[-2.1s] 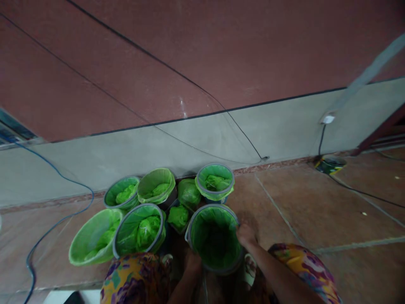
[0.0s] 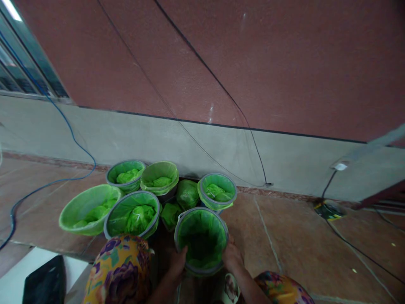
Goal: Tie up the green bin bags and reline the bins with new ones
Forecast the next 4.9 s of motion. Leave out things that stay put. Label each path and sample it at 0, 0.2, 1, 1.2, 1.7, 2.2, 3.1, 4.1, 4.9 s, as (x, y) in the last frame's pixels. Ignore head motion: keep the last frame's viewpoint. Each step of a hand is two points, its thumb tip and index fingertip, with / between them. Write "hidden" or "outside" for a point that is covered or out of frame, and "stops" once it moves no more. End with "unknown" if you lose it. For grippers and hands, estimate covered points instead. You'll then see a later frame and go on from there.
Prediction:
right hand: (225, 250)/(226, 238) (225, 246)/(226, 237) (227, 243)/(225, 239) (229, 242)/(228, 233) (229, 234)/(226, 231) (228, 234)/(228, 230) (226, 235)/(227, 230) (225, 233)/(225, 231) (225, 229)/(224, 224)

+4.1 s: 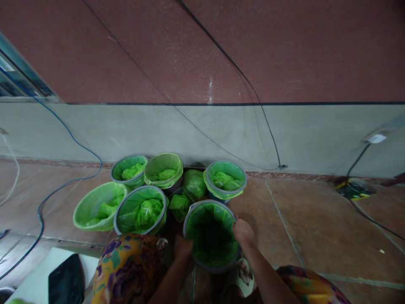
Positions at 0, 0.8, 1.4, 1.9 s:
left hand: (192, 239)/(184, 237) (189, 241)/(185, 237) (188, 231)/(183, 226) (186, 236)/(187, 233)

